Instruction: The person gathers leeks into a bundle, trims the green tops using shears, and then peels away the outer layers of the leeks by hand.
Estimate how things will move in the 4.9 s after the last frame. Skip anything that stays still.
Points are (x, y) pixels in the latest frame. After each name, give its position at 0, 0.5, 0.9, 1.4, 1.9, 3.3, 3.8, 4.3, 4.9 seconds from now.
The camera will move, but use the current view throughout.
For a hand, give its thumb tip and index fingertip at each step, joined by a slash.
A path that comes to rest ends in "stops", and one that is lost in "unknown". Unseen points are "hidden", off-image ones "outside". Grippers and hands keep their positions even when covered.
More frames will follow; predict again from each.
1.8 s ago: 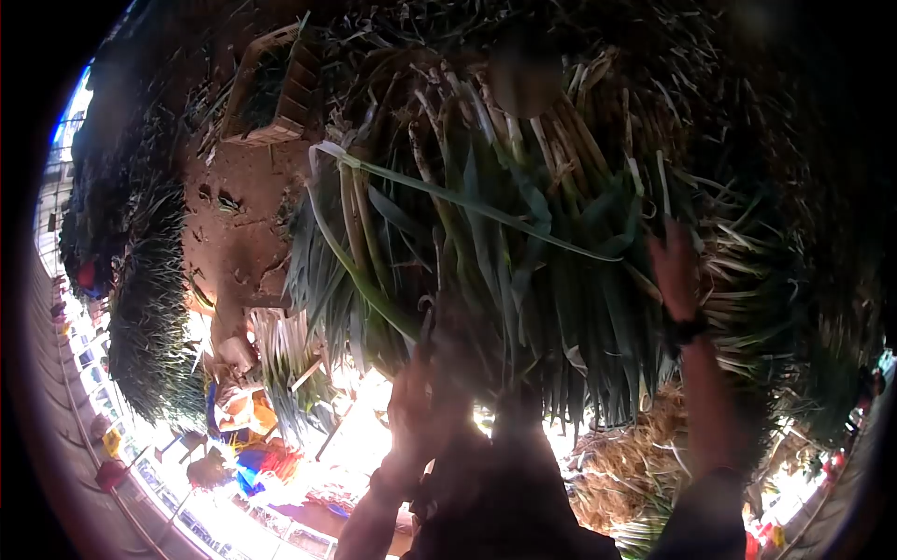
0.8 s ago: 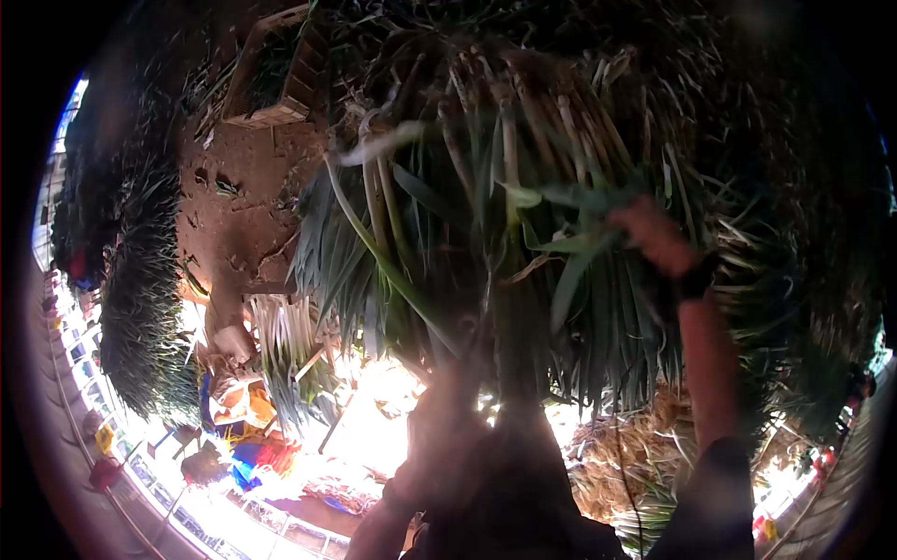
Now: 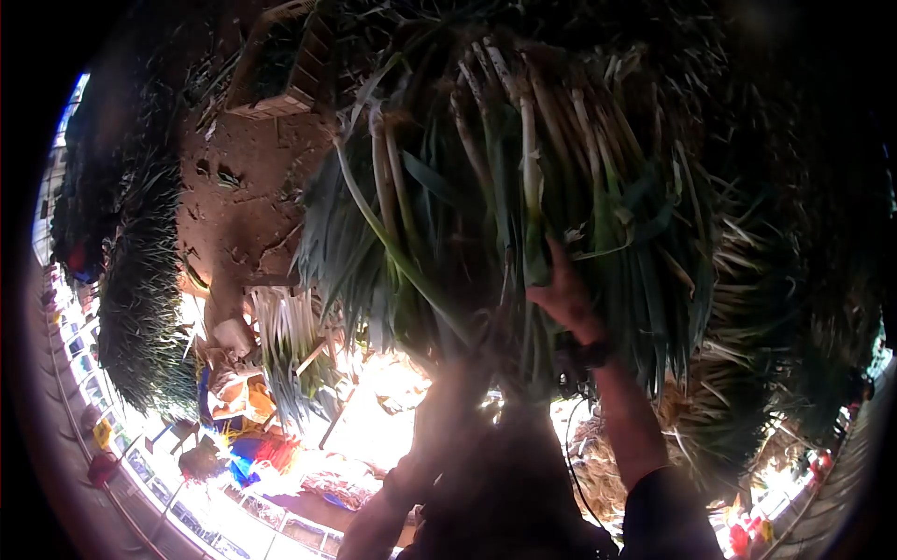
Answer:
metal shears: (493, 333) (540, 363) (565, 281) (569, 254) (358, 265) (595, 269) (578, 264) (364, 271) (580, 306)
leek: (534, 245) (584, 291) (590, 296) (612, 283) (432, 249) (437, 223) (437, 223) hidden hidden
leek: hidden hidden hidden hidden (615, 195) (626, 287) (619, 288) (408, 228) (404, 233)
leek: hidden hidden hidden hidden hidden hidden hidden (641, 177) (626, 194)
left hand: (507, 397)/(484, 353) (535, 434)/(530, 384) (565, 333)/(550, 293) (568, 308)/(551, 273) (403, 362)/(360, 304) (591, 329)/(572, 285) (571, 324)/(551, 285) (423, 368)/(370, 313) (577, 382)/(554, 330)
right hand: (532, 285)/(548, 234) (604, 348)/(597, 300) (602, 358)/(599, 306) (625, 349)/(619, 304) (454, 313)/(454, 272) (613, 332)/(644, 286) (616, 337)/(644, 288) (446, 308)/(463, 242) (616, 239)/(630, 201)

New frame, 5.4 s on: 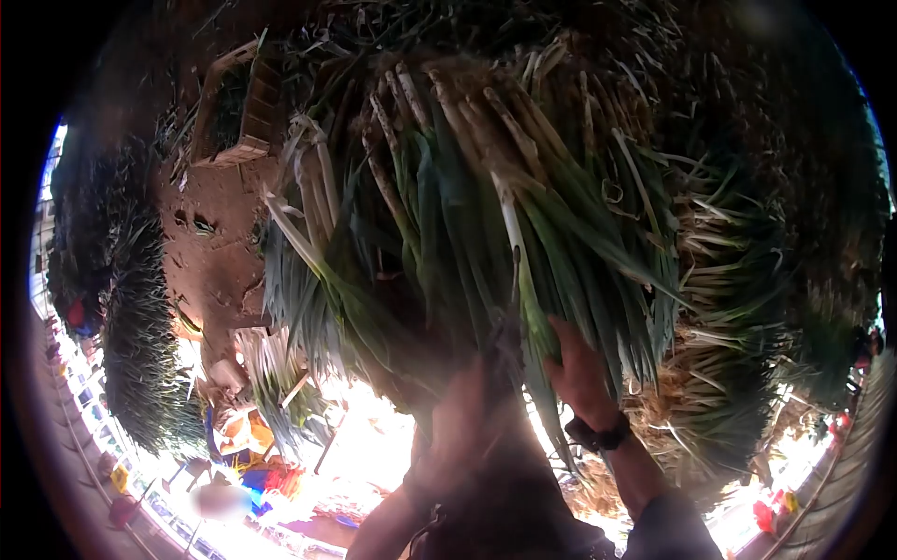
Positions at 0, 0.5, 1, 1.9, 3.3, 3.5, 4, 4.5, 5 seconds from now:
metal shears: (507, 315) (510, 299) (506, 323) (424, 333) (500, 281) (499, 238) (504, 325) (483, 354) (424, 362)
leek: (531, 308) (543, 327) (536, 328) (308, 262) hidden hidden hidden hidden hidden
leek: hidden hidden hidden (545, 225) (523, 299) (522, 303) (521, 289) (529, 294) (502, 321)
left hand: (510, 400)/(485, 354) (509, 357)/(481, 312) (494, 382)/(464, 338) (439, 418)/(417, 376) (502, 344)/(474, 296) (501, 281)/(474, 238) (497, 400)/(467, 349) (461, 432)/(444, 384) (436, 445)/(417, 399)
right hand: (548, 355)/(555, 313) (552, 384)/(557, 348) (543, 395)/(555, 352) (539, 252)/(551, 227) (541, 352)/(531, 337) (538, 342)/(539, 313) (510, 328)/(530, 301) (530, 331)/(544, 315) (494, 355)/(501, 341)

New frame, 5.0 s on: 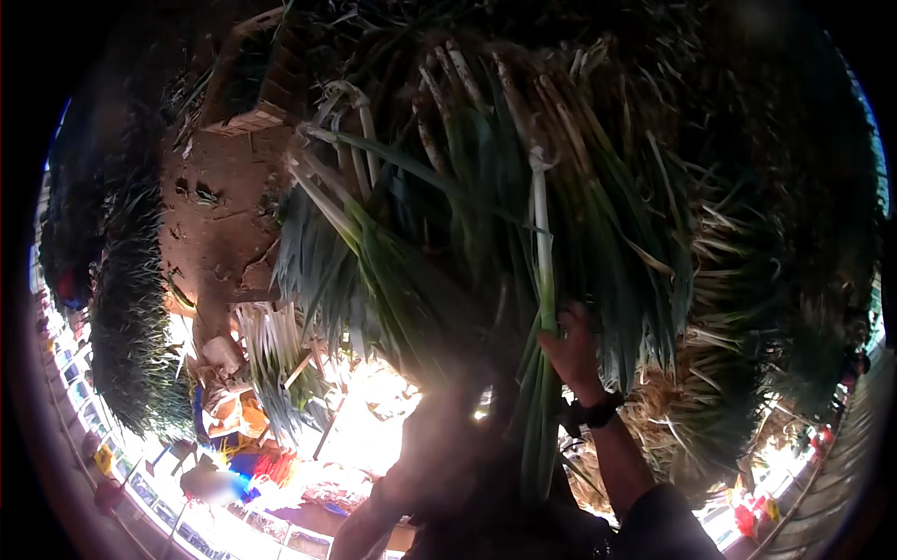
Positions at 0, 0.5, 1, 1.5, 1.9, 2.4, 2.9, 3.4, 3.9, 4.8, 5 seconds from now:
metal shears: (495, 333) (345, 317) (503, 306) (546, 330) (556, 291) (556, 244) (470, 271) (430, 269) (512, 301) (534, 236) (563, 266)
leek: (547, 301) (376, 240) (400, 198) (400, 198) (400, 198) (400, 198) (400, 198) hidden hidden hidden hidden
leek: hidden hidden (542, 188) (562, 261) (567, 300) (578, 308) (541, 235) (375, 222) stops
leek: hidden hidden hidden hidden hidden hidden hidden (522, 185) (581, 227) (586, 273) (596, 283)
left hand: (507, 421)/(483, 373) (390, 408)/(345, 353) (516, 395)/(495, 346) (552, 405)/(537, 353) (555, 356)/(539, 319) (562, 287)/(539, 260) (500, 373)/(458, 317) (462, 376)/(416, 318) (525, 391)/(486, 335) (548, 291)/(526, 256) (556, 326)/(535, 289)
right hand: (543, 333)/(548, 320) (385, 284)/(400, 243) (533, 199)/(549, 186) (586, 292)/(575, 279) (577, 343)/(581, 314) (591, 340)/(589, 314) (563, 325)/(564, 265) (515, 210)/(536, 187) (602, 299)/(619, 268) (603, 386)/(634, 329) (612, 383)/(633, 332)

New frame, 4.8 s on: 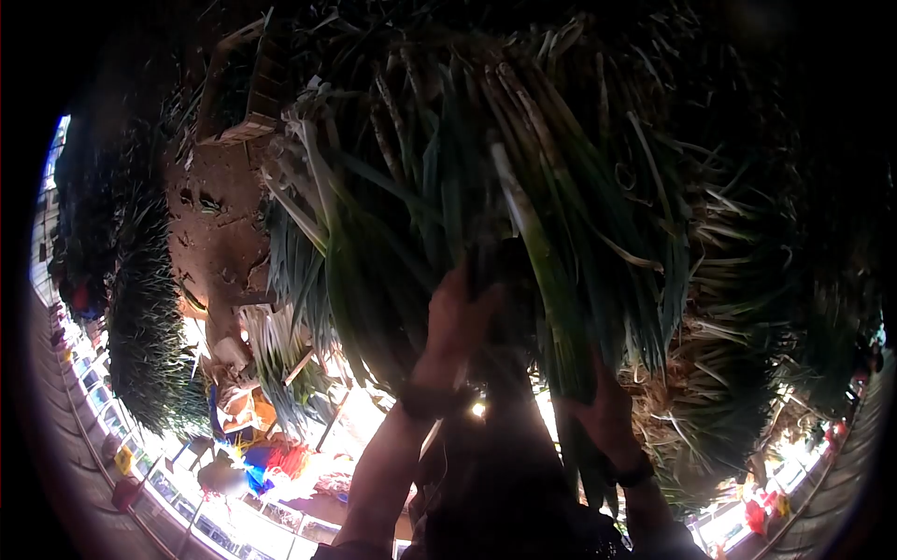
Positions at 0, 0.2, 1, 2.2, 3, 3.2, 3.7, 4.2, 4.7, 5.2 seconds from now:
metal shears: (484, 238) (516, 268) (498, 249) (279, 283) (400, 282) (434, 291) (489, 321) (494, 294) (474, 270) (433, 282)
leek: (547, 273) (562, 284) (552, 274) (348, 269) (346, 254) stops
leek: hidden hidden hidden hidden hidden (477, 184) (513, 226) (529, 273) (515, 275) (504, 288)
left hand: (498, 295)/(478, 258) (507, 332)/(488, 292) (503, 301)/(486, 269) (317, 370)/(288, 322) (422, 372)/(391, 314) (446, 375)/(418, 323) (497, 396)/(468, 352) (503, 366)/(472, 323) (474, 328)/(451, 289) (439, 355)/(414, 316)
right hand: (565, 394)/(599, 335) (577, 391)/(603, 335) (586, 361)/(558, 349) (372, 340)/(381, 303) (574, 214)/(580, 194) (538, 232)/(546, 195) (524, 259)/(539, 195) (533, 314)/(549, 261) (523, 315)/(529, 282) (505, 343)/(510, 306)

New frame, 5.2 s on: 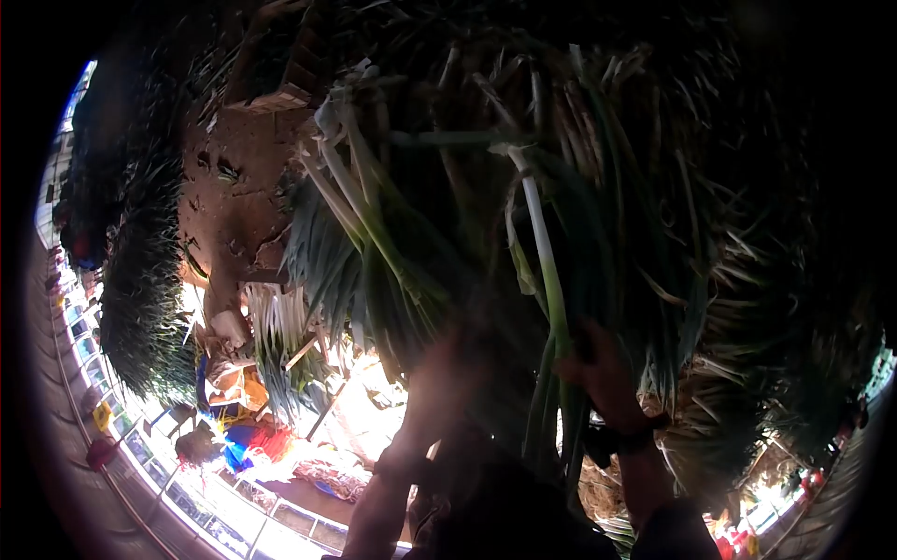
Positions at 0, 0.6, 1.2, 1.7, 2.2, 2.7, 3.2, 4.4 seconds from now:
metal shears: (484, 294) (347, 301) (512, 312) (539, 309) (522, 234) (402, 298) (357, 294) (529, 374)
leek: (556, 311) (382, 240) stops
leek: hidden (508, 165) (553, 196) (552, 275) (550, 280) (497, 270) (430, 244) (499, 214)
left hand: (481, 370)/(458, 326) (387, 398)/(344, 345) (511, 396)/(483, 342) (538, 387)/(509, 336) (525, 284)/(504, 247) (419, 399)/(387, 340) (399, 393)/(354, 339) (529, 444)/(514, 397)
right hand: (555, 366)/(560, 329) (398, 249)/(408, 201) (573, 239)/(571, 214) (553, 339)/(567, 304) (550, 341)/(568, 301) (508, 375)/(530, 323) (468, 365)/(481, 316) (547, 323)/(557, 285)

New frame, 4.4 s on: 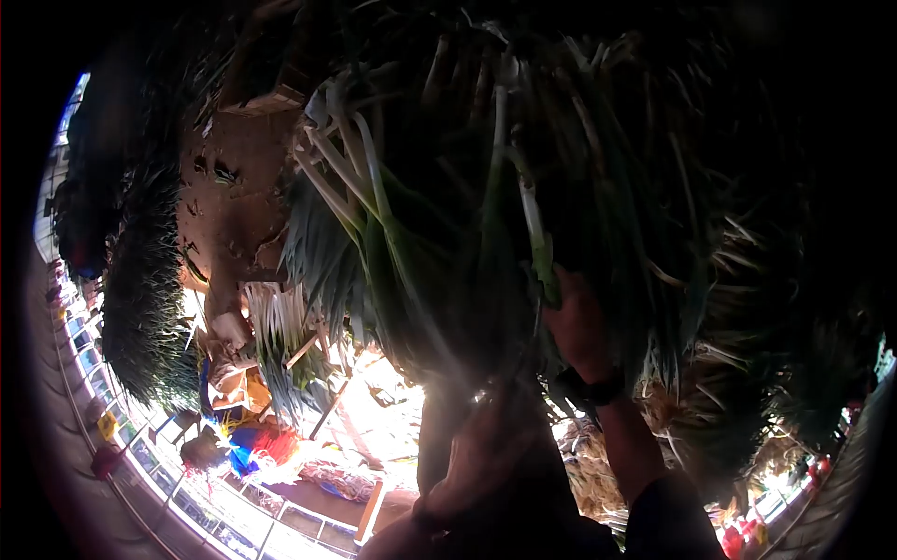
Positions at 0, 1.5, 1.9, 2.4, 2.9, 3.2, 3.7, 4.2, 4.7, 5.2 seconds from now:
metal shears: (527, 357) (524, 260) (511, 194) (334, 250) (489, 286) (539, 299) (566, 348) (566, 317) (569, 330) (564, 197)
leek: (542, 259) (550, 261) (560, 270) (397, 242) (453, 244) stops
leek: hidden hidden hidden hidden (607, 191) (616, 209) (601, 283) (590, 283) (592, 281) (598, 289)
left hand: (530, 429)/(512, 380) (516, 344)/(495, 298) (512, 243)/(503, 212) (361, 352)/(331, 299) (478, 385)/(454, 323) (526, 393)/(508, 331) (542, 430)/(534, 371) (559, 392)/(539, 340) (568, 399)/(556, 348) (575, 246)/(549, 205)
right hand: (543, 306)/(553, 267) (550, 301)/(575, 266) (549, 315)/(570, 282) (406, 278)/(421, 250) (599, 218)/(609, 189) (622, 233)/(627, 204) (594, 316)/(620, 254) (581, 321)/(593, 294) (592, 310)/(610, 286) (596, 316)/(602, 294)

